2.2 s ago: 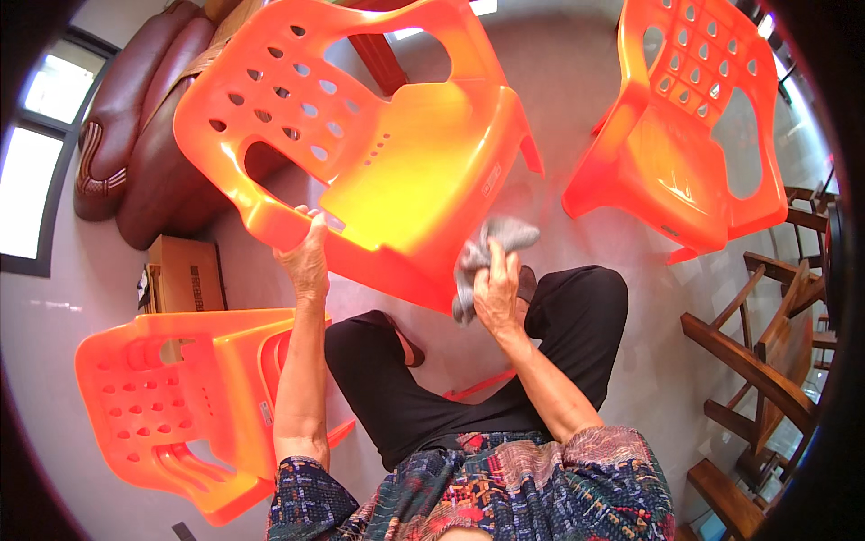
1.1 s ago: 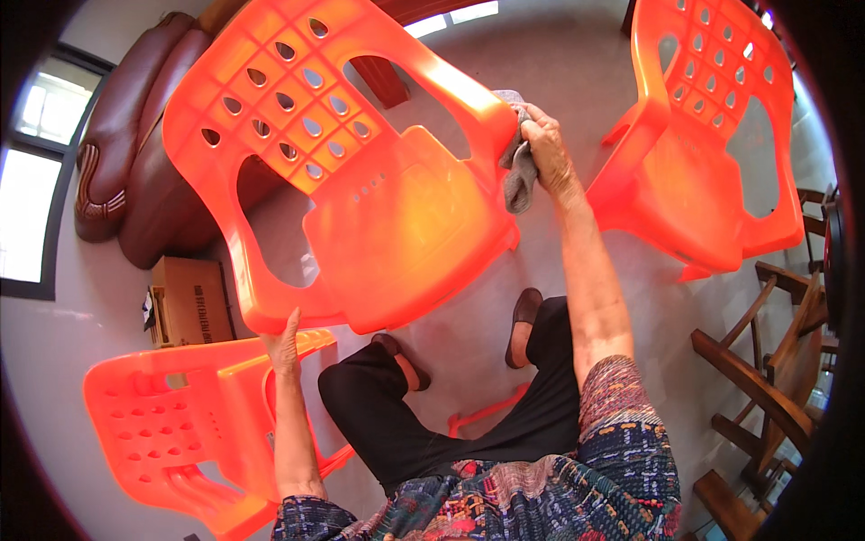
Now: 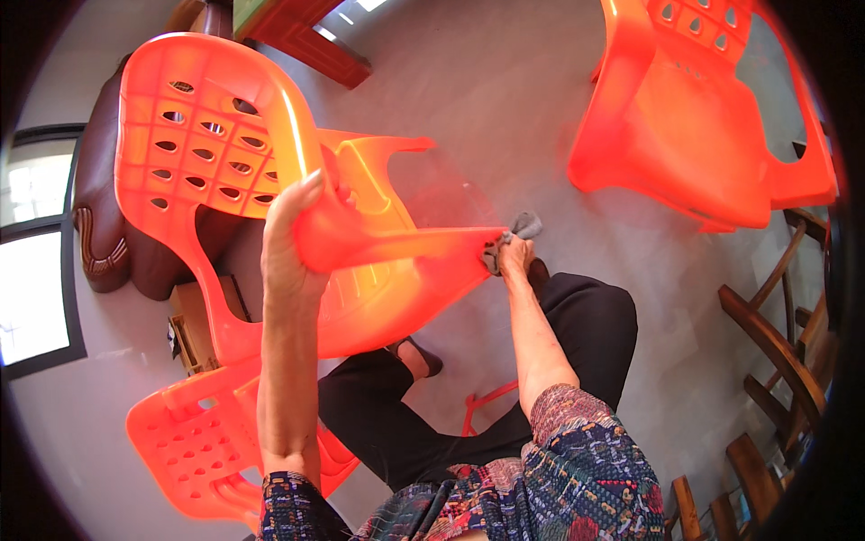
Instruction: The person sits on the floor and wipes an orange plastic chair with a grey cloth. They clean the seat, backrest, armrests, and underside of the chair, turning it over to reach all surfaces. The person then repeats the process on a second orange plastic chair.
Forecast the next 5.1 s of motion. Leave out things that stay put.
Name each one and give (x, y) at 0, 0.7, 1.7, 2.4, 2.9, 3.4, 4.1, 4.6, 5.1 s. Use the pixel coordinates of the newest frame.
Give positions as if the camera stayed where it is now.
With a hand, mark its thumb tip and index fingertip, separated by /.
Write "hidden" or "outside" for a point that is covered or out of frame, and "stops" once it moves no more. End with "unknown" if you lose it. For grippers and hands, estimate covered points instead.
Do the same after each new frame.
orange plastic armchair: (304, 216) (198, 305) (210, 289) (174, 240) (228, 374) (302, 352) (311, 365) (306, 367) (313, 370)
grey cloth: (511, 239) (428, 233) (312, 163) (220, 250) (350, 359) (418, 367) (445, 354) (351, 411) (345, 380)
left hand: (315, 175)/(331, 170) (251, 339)/(260, 284) (365, 416)/(356, 320) (361, 352)/(328, 283) (177, 444)/(188, 402) (303, 427)/(301, 407) (305, 433)/(309, 410) (311, 432)/(309, 412) (328, 438)/(318, 419)
right hand: (505, 237)/(506, 240) (430, 246)/(411, 240) (255, 119)/(262, 125) (177, 224)/(181, 207) (371, 395)/(375, 400) (414, 367)/(393, 338) (445, 362)/(452, 351) (350, 417)/(348, 414) (361, 396)/(340, 390)

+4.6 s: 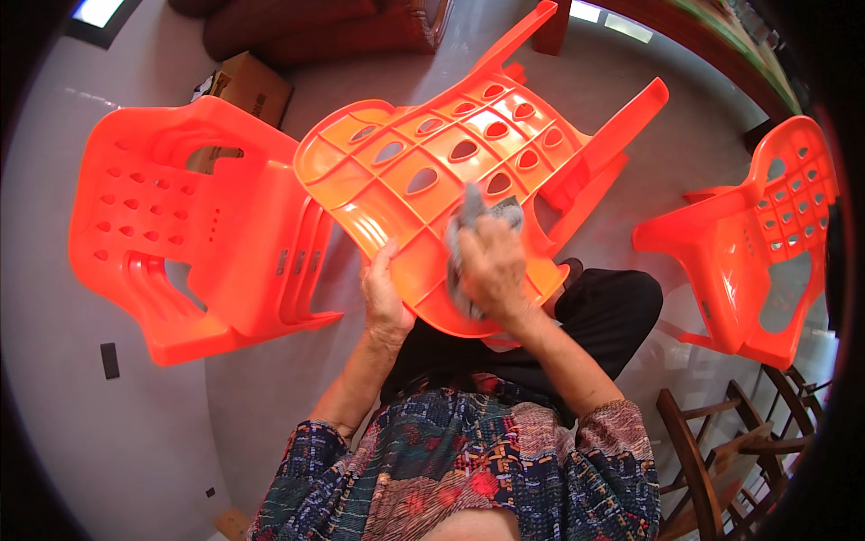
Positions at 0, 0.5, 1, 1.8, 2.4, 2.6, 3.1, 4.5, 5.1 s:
grey cloth: (476, 241) (490, 211) (509, 169) (458, 183) (520, 100) (503, 103) (466, 157) (496, 96) (478, 183)
left hand: (387, 241)/(392, 222) (399, 259)/(393, 236) (399, 291)/(382, 258) (400, 311)/(397, 290) (411, 326)/(407, 310) (409, 321)/(405, 303) (408, 319)/(405, 311) (407, 324)/(409, 327) (409, 323)/(410, 322)
right hand: (463, 248)/(472, 241) (482, 236)/(478, 216) (502, 176)/(512, 168) (458, 197)/(456, 184) (500, 91)/(503, 90) (479, 103)/(481, 103) (460, 178)/(455, 161) (493, 103)/(493, 91) (487, 202)/(471, 177)

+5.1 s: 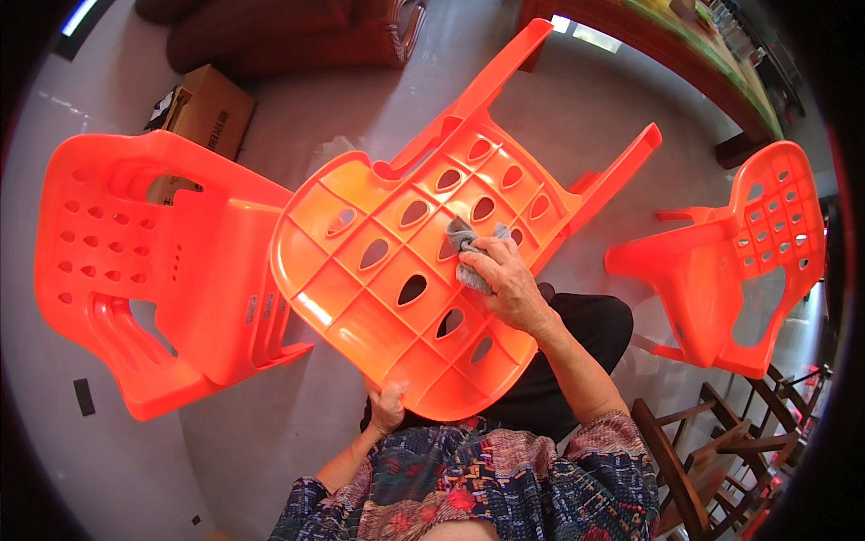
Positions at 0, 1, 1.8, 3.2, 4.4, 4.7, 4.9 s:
orange plastic armchair: (432, 237) (451, 248) (461, 244) (459, 227) (515, 222) stops
grey cloth: (474, 254) (417, 350) (526, 322) (516, 291) (628, 207) (672, 168) (638, 196)
left hand: (400, 384)/(401, 384) (392, 363)/(393, 344) (374, 352)/(373, 335) (328, 341)/(321, 320) (475, 290)/(520, 261) stops
right hand: (482, 273)/(468, 249) (427, 368)/(424, 352) (534, 329)/(539, 316) (520, 293)/(523, 287) (631, 208)/(647, 200) (670, 171)/(686, 164) (626, 195)/(658, 194)

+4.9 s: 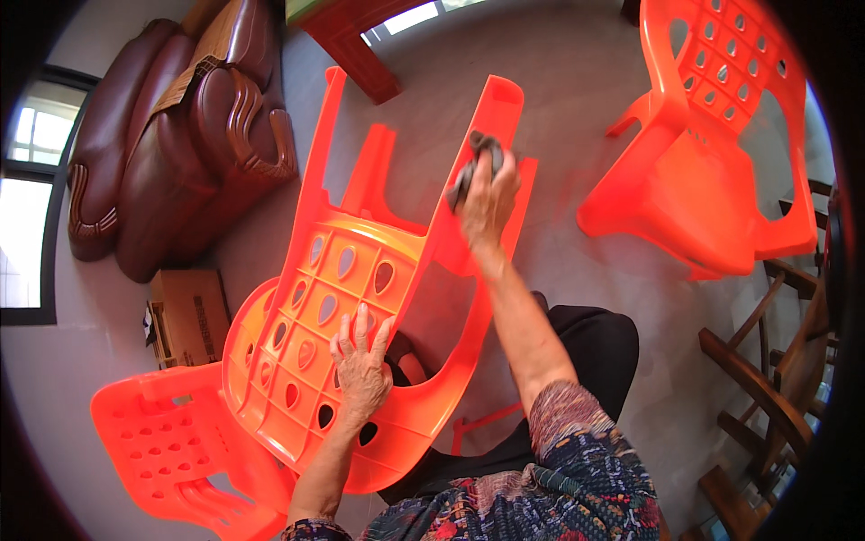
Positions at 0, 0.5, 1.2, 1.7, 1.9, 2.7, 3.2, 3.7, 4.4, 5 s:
orange plastic armchair: (368, 291) (361, 299) (353, 310) (346, 321) (344, 322) (344, 336) (341, 336) (339, 331) (347, 341) (355, 318)
grey cloth: (474, 169) (496, 140) (419, 231) (516, 160) (497, 219) (338, 225) (387, 260) (402, 290) (315, 246) (245, 288)
right hand: (466, 179)/(489, 148) (499, 129)/(505, 129) (415, 252)/(420, 236) (503, 145)/(510, 142) (471, 213)/(481, 208) (319, 205)/(332, 193) (386, 267)/(384, 252) (398, 295)/(404, 281) (311, 231)/(319, 216) (256, 308)/(251, 299)

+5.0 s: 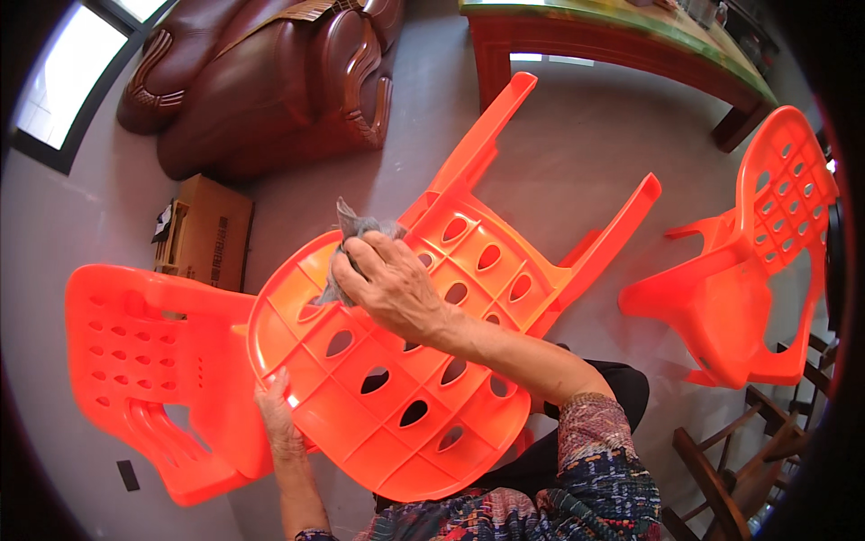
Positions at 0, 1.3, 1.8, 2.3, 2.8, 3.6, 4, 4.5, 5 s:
orange plastic armchair: (432, 311) (442, 310) (435, 311) (426, 324) (421, 330) (420, 311) (424, 309) (409, 314) (388, 324)
grey cloth: (354, 246) (501, 176) (595, 122) (504, 213) (484, 217) (547, 122) (532, 171) (542, 161) (390, 288)
left hand: (285, 372)/(271, 356) (299, 408)/(276, 387) (296, 407)/(271, 388) (302, 402)/(274, 375) (303, 399)/(270, 372) (308, 408)/(281, 384) (311, 410)/(282, 386) (307, 401)/(282, 377) (312, 396)/(289, 371)
right hand: (359, 274)/(359, 261) (478, 203)/(487, 180) (591, 113)/(593, 109) (510, 189)/(505, 182) (479, 227)/(490, 195) (536, 141)/(532, 138) (528, 157)/(533, 158) (531, 154)/(543, 148) (390, 289)/(380, 272)

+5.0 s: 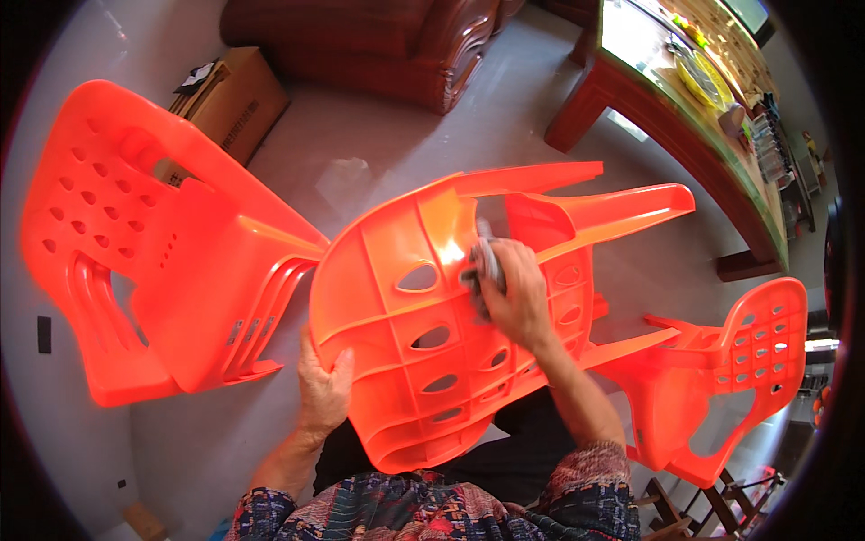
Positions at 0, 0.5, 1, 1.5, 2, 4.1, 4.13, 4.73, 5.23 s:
orange plastic armchair: (466, 304) (467, 311) (468, 320) (468, 334) (471, 353) (470, 331) (468, 328) (478, 315) (507, 256)
grey cloth: (484, 270) (448, 224) (403, 239) (427, 410) (426, 408) (493, 364) (502, 358) (575, 233) (614, 225)
left hand: (343, 350)/(324, 311) (349, 346)/(331, 309) (352, 335)/(337, 302) (330, 324)/(336, 296) (334, 326)/(342, 313) (349, 338)/(328, 301) (348, 339)/(326, 301) (345, 346)/(321, 304) (359, 323)/(337, 292)
right hand: (482, 271)/(481, 251) (444, 202)/(455, 205) (385, 232)/(398, 223) (394, 434)/(386, 416) (404, 425)/(396, 404) (502, 361)/(512, 347) (512, 355)/(522, 343) (588, 211)/(590, 218) (635, 198)/(632, 210)

